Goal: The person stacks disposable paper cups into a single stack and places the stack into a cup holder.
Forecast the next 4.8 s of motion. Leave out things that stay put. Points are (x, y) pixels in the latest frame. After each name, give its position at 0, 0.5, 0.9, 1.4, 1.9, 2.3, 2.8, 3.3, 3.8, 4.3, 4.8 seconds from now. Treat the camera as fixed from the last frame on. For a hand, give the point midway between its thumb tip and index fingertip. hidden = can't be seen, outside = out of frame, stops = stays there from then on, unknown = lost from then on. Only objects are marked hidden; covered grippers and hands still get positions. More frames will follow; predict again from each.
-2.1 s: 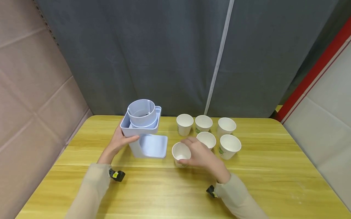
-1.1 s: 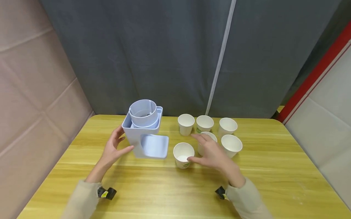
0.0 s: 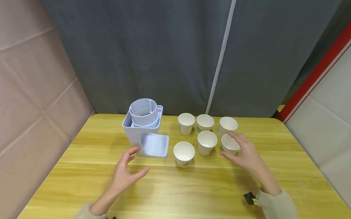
white paper cup: (230, 145) (230, 145) (230, 145) (230, 145) (231, 144) (230, 144) (231, 144) (231, 145) (232, 144) (234, 140) (227, 134)
left hand: (142, 160) (162, 158) (173, 156) (179, 155) (181, 154) (183, 154) stops
right hand: (225, 144) (237, 143) (239, 144) (237, 144) (234, 143) (233, 143) (232, 143) (232, 143) (233, 143) (236, 139) (229, 134)

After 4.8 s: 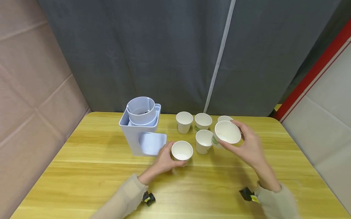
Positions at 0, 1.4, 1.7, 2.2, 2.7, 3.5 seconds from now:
white paper cup: (227, 134) (186, 140) (184, 142) (183, 146) (182, 149) (182, 150)
right hand: (227, 133) (183, 139) (183, 141) (181, 146) (181, 148) (180, 150)

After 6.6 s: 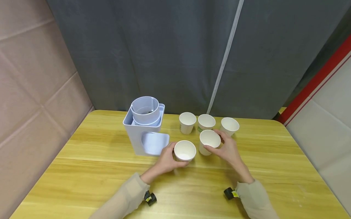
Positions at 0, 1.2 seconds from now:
white paper cup: (209, 142) (197, 134)
right hand: (210, 140) (197, 133)

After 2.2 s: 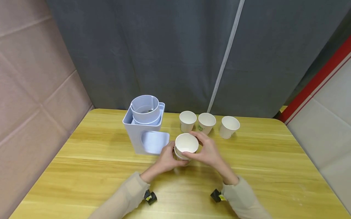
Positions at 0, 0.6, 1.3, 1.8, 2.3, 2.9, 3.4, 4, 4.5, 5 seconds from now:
right hand: (185, 145) (184, 149) (189, 144) (202, 140) (215, 140) (232, 137) (238, 131) (235, 128) (233, 126) (234, 125)

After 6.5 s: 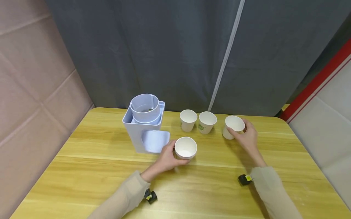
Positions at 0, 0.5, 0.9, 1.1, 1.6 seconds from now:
white paper cup: (233, 127) (232, 130) (231, 132) (228, 131) (217, 130)
right hand: (236, 125) (236, 130) (234, 131) (230, 131) (219, 129)

